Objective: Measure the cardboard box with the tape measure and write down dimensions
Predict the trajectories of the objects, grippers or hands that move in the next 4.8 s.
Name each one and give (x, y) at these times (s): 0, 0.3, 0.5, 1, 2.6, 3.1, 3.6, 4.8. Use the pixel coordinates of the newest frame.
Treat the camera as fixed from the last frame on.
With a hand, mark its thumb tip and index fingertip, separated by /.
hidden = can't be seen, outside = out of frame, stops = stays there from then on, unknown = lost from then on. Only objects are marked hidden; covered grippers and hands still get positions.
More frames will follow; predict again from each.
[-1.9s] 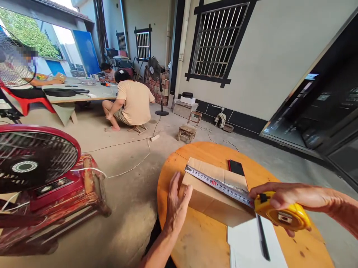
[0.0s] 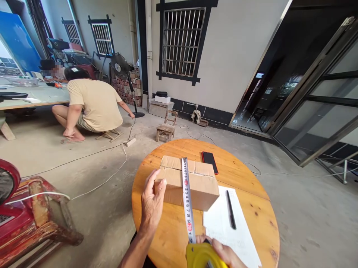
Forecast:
brown cardboard box: (187, 182) (187, 183) (187, 183) (187, 182) (181, 194) (180, 187) (175, 175) (175, 175)
yellow tape measure: hidden hidden hidden (234, 243) hidden hidden outside (172, 169)
left hand: (163, 179)/(159, 171) (164, 180)/(159, 171) (164, 180)/(160, 172) (161, 183)/(151, 171) (159, 206)/(154, 187) (159, 198)/(152, 181) (147, 194)/(144, 187) (163, 189)/(163, 174)

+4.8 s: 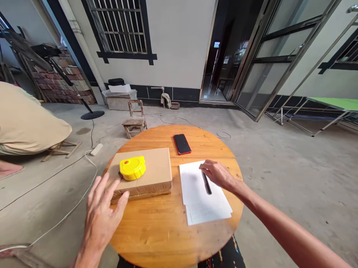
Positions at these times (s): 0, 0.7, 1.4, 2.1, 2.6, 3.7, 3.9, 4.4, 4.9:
black pen: (206, 182) (245, 171) (220, 166) (214, 168) (213, 168) (214, 168) stops
left hand: (127, 192)/(122, 177) (201, 198)/(206, 189) (203, 186)/(206, 180) (204, 186)/(205, 180) (204, 185)/(205, 179) stops
right hand: (204, 168)/(199, 171) (233, 168)/(225, 170) (208, 165)/(207, 169) (204, 168)/(202, 170) (203, 168)/(202, 171) (204, 168)/(203, 170) stops

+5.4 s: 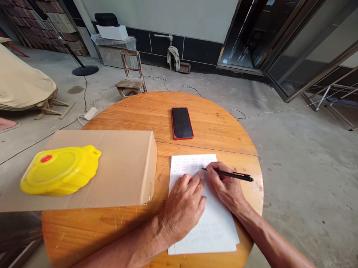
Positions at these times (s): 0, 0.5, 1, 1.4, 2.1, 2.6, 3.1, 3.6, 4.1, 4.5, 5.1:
black pen: (228, 173) (228, 174) (232, 174) (229, 174) (234, 172) (231, 172) (231, 172) (245, 173) (232, 192) (210, 212) (210, 212)
left hand: (203, 195)/(206, 181) (203, 195)/(207, 182) (203, 196)/(207, 183) (203, 196)/(208, 183) (203, 196)/(207, 184) (203, 195)/(207, 184) (203, 196)/(208, 183) (203, 195)/(207, 183) (198, 230)/(204, 208) (186, 252)/(196, 225) outside/(199, 241)
right hand: (211, 169)/(208, 172) (211, 169)/(208, 172) (214, 168)/(211, 171) (211, 169)/(209, 172) (214, 167)/(213, 172) (213, 168)/(210, 171) (213, 168)/(211, 171) (223, 162)/(221, 164) (220, 178)/(211, 164) (230, 206)/(212, 192) (239, 209)/(228, 197)

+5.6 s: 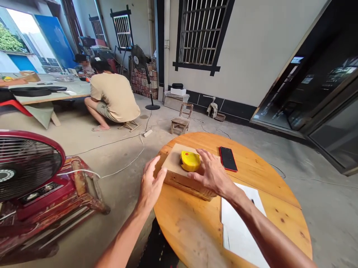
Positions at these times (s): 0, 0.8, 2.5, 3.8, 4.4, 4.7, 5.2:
brown cardboard box: (187, 173) (188, 181) (199, 183) (201, 187) (199, 188) (200, 185) (198, 181)
yellow tape measure: (190, 161) (250, 202) hidden (273, 200) (274, 202) (272, 225) (267, 225)
left hand: (164, 168)/(160, 158) (171, 199)/(164, 192) (167, 184)/(159, 169) (175, 177)/(172, 164) (174, 175)/(168, 162) (174, 180)/(170, 169) (179, 193)/(170, 176)
right hand: (191, 172)/(195, 154) (255, 205)/(242, 193) unknown

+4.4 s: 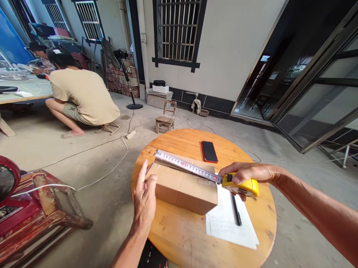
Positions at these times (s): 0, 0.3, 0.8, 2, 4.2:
brown cardboard box: (181, 183) (181, 180) (179, 177) (179, 177) (173, 179)
yellow tape measure: (241, 185) (240, 205) (237, 206) (229, 244) hidden
left hand: (152, 175)/(147, 162) (152, 179)/(148, 169) (158, 192)/(148, 176) (159, 190)/(146, 174) (140, 185)/(141, 173)
right hand: (235, 184)/(220, 185) (233, 188)/(220, 187) (232, 186)/(228, 177) (232, 225)/(212, 215) unknown

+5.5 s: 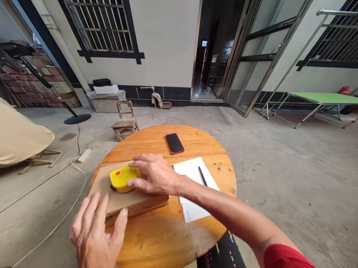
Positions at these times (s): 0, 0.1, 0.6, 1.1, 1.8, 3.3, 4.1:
yellow tape measure: (124, 178) (124, 168) stops
black pen: (203, 177) (203, 177) (205, 186) (239, 174) (229, 169) (210, 168) (211, 166)
left hand: (125, 210)/(112, 192) (120, 204)/(111, 187) (167, 212)/(170, 197) (204, 201)/(204, 187) (199, 190)/(202, 183) stops
right hand: (131, 182)/(132, 167) (162, 168)/(159, 165) (211, 184)/(208, 189) (230, 172)/(225, 176) (215, 168)/(212, 171) (200, 167)/(198, 171) (201, 167)/(199, 170)

